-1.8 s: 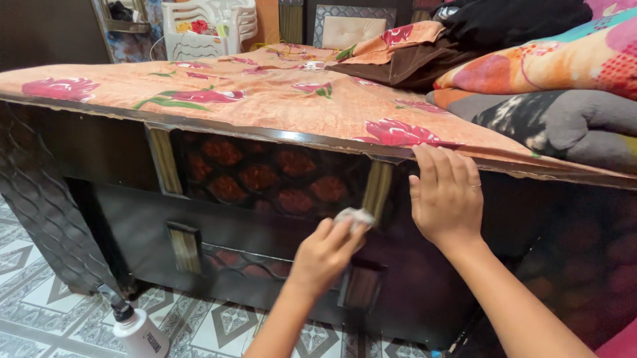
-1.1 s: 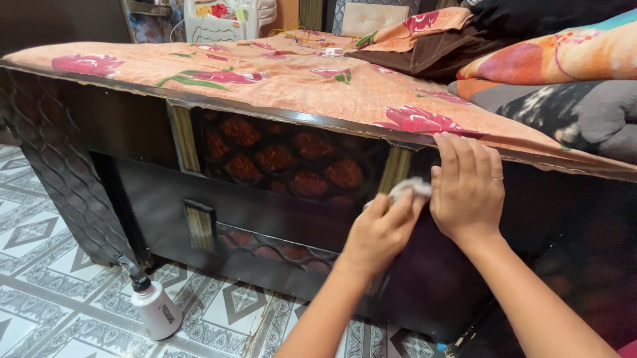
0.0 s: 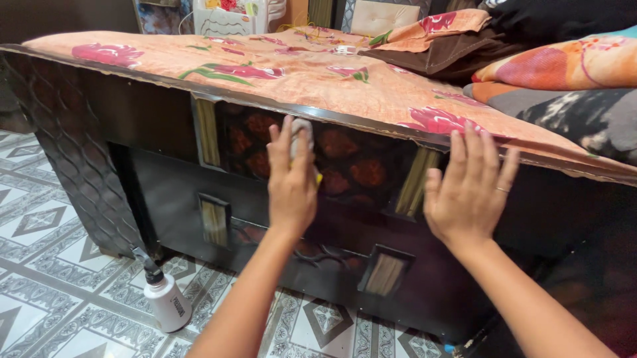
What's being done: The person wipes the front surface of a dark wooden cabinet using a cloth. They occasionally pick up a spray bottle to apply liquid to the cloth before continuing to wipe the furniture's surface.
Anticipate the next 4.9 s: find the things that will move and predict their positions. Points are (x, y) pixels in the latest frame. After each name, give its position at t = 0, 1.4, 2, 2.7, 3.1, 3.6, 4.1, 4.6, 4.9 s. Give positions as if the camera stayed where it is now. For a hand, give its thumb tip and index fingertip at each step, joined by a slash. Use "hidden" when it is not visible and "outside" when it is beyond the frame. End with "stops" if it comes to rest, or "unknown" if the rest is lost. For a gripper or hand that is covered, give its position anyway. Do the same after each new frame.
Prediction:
white, yellow and green cloth: (303, 141) (263, 143) (271, 164) (236, 144) (232, 141) (235, 182) (278, 186) (341, 204) (343, 182)
left hand: (309, 165)/(305, 127) (266, 137)/(252, 114) (266, 160)/(263, 149) (232, 139)/(227, 128) (230, 141)/(227, 127) (226, 173)/(223, 161) (274, 179)/(266, 168) (336, 186)/(332, 177) (339, 164)/(342, 161)
right hand: (429, 171)/(458, 132) (400, 172)/(424, 134) (399, 171)/(424, 133) (401, 171)/(424, 135) (400, 172)/(424, 137) (399, 174)/(425, 136) (400, 174)/(425, 137) (400, 176)/(422, 144) (354, 183)/(354, 165)

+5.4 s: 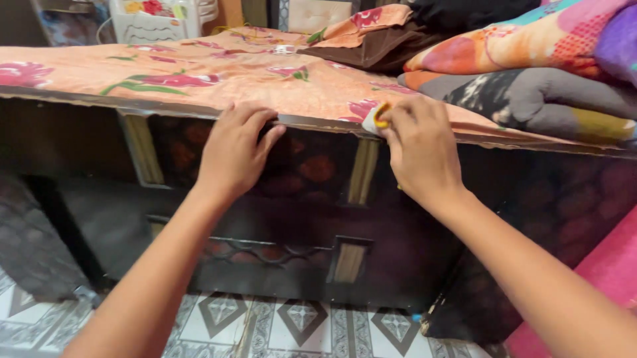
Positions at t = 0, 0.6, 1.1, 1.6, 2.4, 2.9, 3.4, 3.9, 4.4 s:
white, yellow and green cloth: (377, 117) (278, 113) (420, 129) (411, 121) (325, 116) (298, 111) (176, 94) (314, 122) (281, 113)
left hand: (278, 129)/(269, 110) (281, 139)/(270, 113) (276, 137)/(269, 113) (275, 136)/(271, 113) (276, 137)/(275, 114) (222, 137)/(223, 109) (174, 138)/(164, 104) (181, 137)/(162, 105) (179, 134)/(161, 103)
right hand: (385, 131)/(388, 118) (284, 129)/(279, 113) (434, 139)/(429, 126) (417, 132)/(415, 126) (338, 134)/(328, 121) (301, 127)/(300, 116) (176, 117)/(178, 108) (322, 134)/(320, 124) (290, 134)/(285, 119)

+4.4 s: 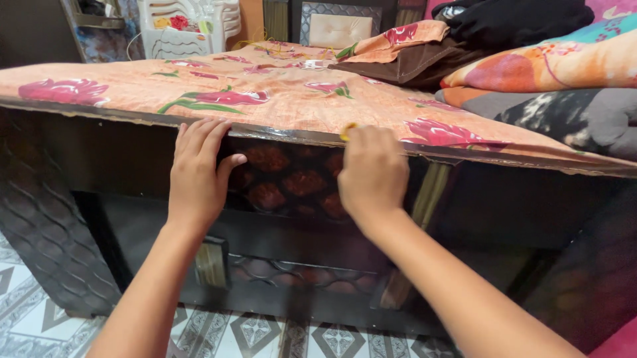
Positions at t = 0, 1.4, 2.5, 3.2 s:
white, yellow and green cloth: (348, 132) (521, 153) (397, 149) (579, 173)
left hand: (242, 154)/(226, 121) (345, 160)/(330, 129) (339, 160)/(330, 131) (434, 227)/(416, 177)
right hand: (357, 155)/(352, 139) (536, 169)/(530, 152) (412, 178)/(397, 153) (550, 206)/(574, 170)

